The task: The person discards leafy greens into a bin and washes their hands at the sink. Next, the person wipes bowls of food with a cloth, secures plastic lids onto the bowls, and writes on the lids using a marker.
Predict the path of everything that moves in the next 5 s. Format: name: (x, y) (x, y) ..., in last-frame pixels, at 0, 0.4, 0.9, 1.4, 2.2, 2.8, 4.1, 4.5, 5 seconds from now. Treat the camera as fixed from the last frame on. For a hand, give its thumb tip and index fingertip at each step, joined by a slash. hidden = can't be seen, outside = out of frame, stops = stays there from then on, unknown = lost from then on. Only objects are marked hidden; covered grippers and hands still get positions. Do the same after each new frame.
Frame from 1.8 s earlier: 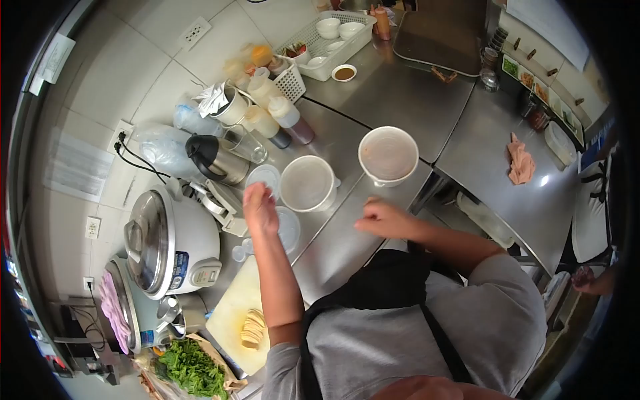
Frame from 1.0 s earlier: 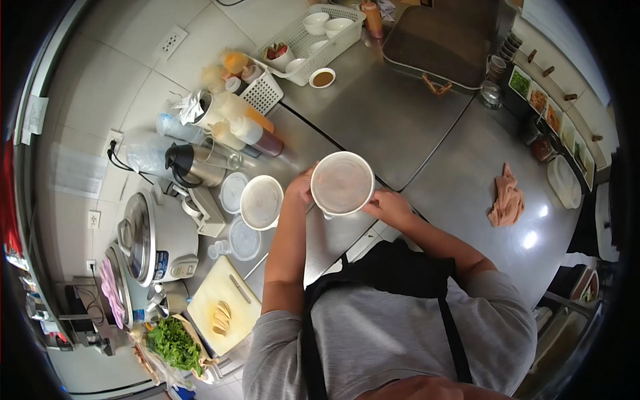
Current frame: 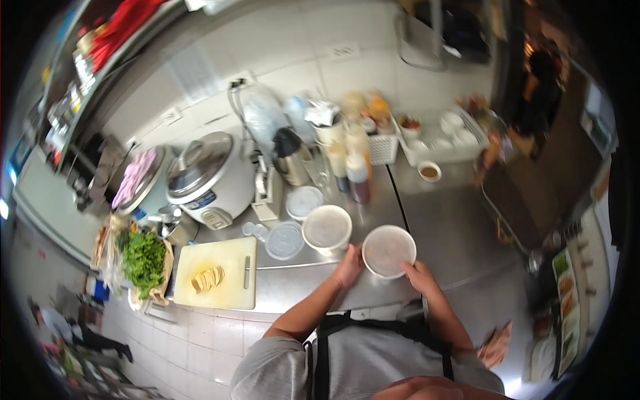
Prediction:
red carrier bag: hidden hidden hidden (109, 54) (128, 151) (222, 274) (285, 269) (280, 264) (277, 268)
left hand: (350, 242)/(371, 243) (335, 264)/(343, 262) (214, 268)/(215, 261) (164, 281)/(164, 278) (152, 246)/(162, 238) (213, 268)/(227, 265) (264, 163)/(261, 162) (270, 162)/(270, 163) (276, 188)/(277, 172)
right hand: (403, 264)/(403, 266) (403, 241)/(413, 240) (215, 71)/(219, 63) (107, 25)/(109, 18) (143, 210)/(142, 203) (225, 253)/(232, 241) (304, 276)/(304, 265) (298, 275)/(299, 265) (301, 260)/(314, 242)

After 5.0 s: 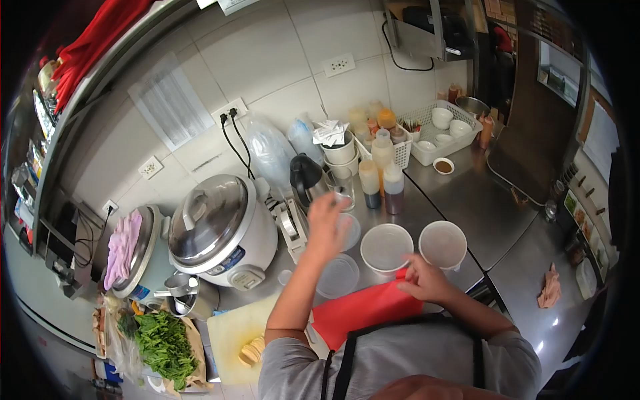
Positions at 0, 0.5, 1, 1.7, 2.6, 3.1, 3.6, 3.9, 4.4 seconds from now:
white marker: hidden (449, 269) (500, 215) (458, 232) (460, 224) (465, 222) stops
black marker cap: hidden hidden (440, 278) (438, 270) (439, 270) (439, 270) (439, 270) (439, 270) (419, 270)
left hand: (350, 221)/(347, 202) (425, 290)/(425, 285) (444, 282)/(440, 283) (439, 273)/(438, 265) stops
right hand: (401, 287)/(404, 264) (430, 283)/(429, 280) (490, 216)/(487, 224) (443, 240)/(448, 243) (447, 232)/(453, 235) (448, 229)/(451, 231) (448, 233)/(452, 235) (450, 231)/(453, 234) (451, 228)/(454, 231)

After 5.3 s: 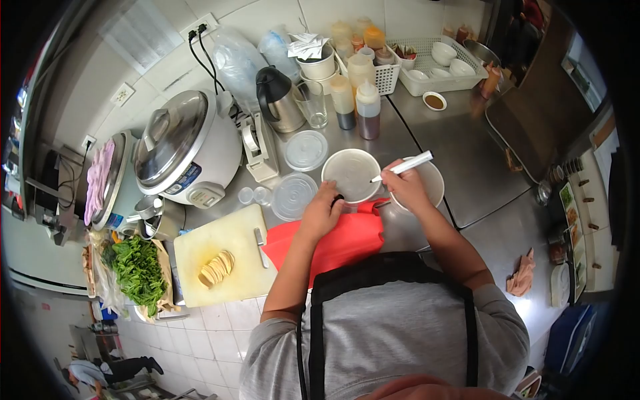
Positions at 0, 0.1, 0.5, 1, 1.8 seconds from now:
white marker: (403, 167) (389, 162) (373, 161) (375, 163) (364, 169)
right hand: (382, 173)/(384, 173) (370, 172)/(373, 174) (355, 170)/(358, 173) (357, 170)/(359, 173) (346, 176)/(352, 179)

